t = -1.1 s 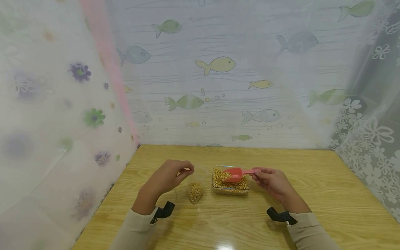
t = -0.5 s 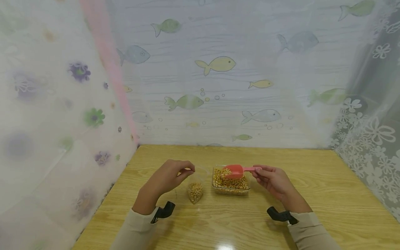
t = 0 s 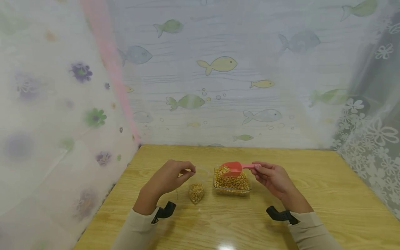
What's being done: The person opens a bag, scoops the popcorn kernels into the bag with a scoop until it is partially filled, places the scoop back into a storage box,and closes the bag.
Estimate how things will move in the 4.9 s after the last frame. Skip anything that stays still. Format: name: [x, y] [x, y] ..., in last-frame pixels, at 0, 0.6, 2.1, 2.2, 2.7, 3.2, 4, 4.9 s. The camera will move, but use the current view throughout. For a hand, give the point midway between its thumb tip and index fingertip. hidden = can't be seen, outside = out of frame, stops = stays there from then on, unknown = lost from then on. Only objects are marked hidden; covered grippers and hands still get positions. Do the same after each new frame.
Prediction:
red plastic scoop: [234, 168] [222, 164] [208, 167] [208, 166] [207, 167] [209, 165] [231, 174] [236, 178]
right hand: [251, 164] [240, 159] [224, 154] [224, 154] [218, 154] [221, 152] [243, 162] [247, 167]

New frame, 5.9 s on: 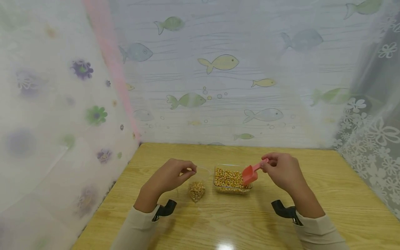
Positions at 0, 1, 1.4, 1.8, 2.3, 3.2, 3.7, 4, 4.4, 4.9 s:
red plastic scoop: [251, 174] [239, 175] [236, 176] [240, 176] [246, 176] [246, 172] [245, 170] [243, 168] [240, 165] [229, 163]
right hand: [259, 161] [252, 167] [250, 168] [254, 169] [261, 167] [262, 165] [262, 164] [261, 162] [259, 159] [246, 155]

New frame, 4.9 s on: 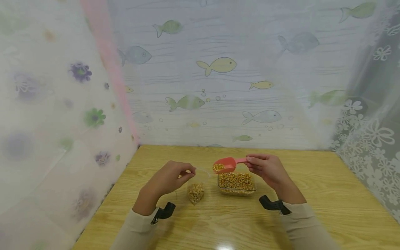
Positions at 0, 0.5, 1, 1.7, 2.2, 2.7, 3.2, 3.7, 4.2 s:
red plastic scoop: [227, 165] [215, 166] [208, 168] [207, 167] [206, 166] [211, 161] [223, 166] [236, 167] [245, 172]
right hand: [244, 157] [232, 157] [225, 156] [217, 153] [213, 151] [221, 147] [238, 154] [253, 160] [262, 163]

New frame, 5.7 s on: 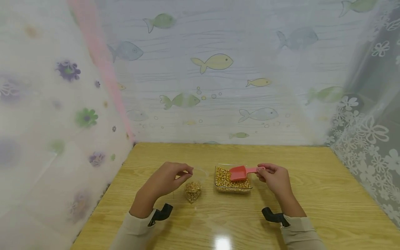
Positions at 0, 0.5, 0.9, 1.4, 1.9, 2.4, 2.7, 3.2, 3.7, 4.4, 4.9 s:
red plastic scoop: [239, 173] [237, 174] [234, 174] [231, 173] [230, 174] [231, 173] [231, 172] [229, 170] [226, 167] [212, 165] [206, 167]
right hand: [256, 166] [252, 167] [249, 167] [247, 168] [247, 168] [250, 168] [249, 169] [248, 167] [246, 162] [233, 155] [226, 154]

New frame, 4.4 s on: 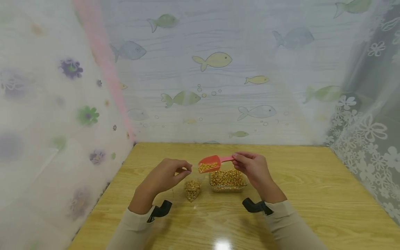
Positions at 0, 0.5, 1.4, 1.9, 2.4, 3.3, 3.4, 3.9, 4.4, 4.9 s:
red plastic scoop: [212, 163] [206, 165] [203, 164] [203, 163] [210, 158] [230, 172] [231, 172] [237, 174] [245, 172] [251, 169]
clear storage box of popcorn kernels: [227, 180] [227, 180] [227, 180] [227, 180] [227, 180] [227, 180] [227, 180] [229, 181] [236, 180] [236, 180]
right hand: [232, 153] [226, 152] [218, 148] [213, 147] [227, 143] [245, 159] [246, 160] [254, 164] [261, 160] [262, 157]

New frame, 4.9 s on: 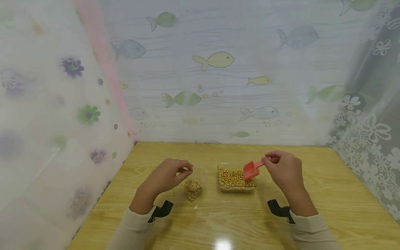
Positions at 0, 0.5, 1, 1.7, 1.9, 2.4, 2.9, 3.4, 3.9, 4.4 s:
red plastic scoop: [251, 169] [245, 173] [242, 174] [237, 176] [237, 175] [238, 173] [238, 172] [238, 168] [236, 166] [226, 163]
right hand: [263, 157] [259, 161] [257, 167] [253, 169] [254, 170] [255, 169] [256, 168] [255, 165] [254, 162] [246, 158]

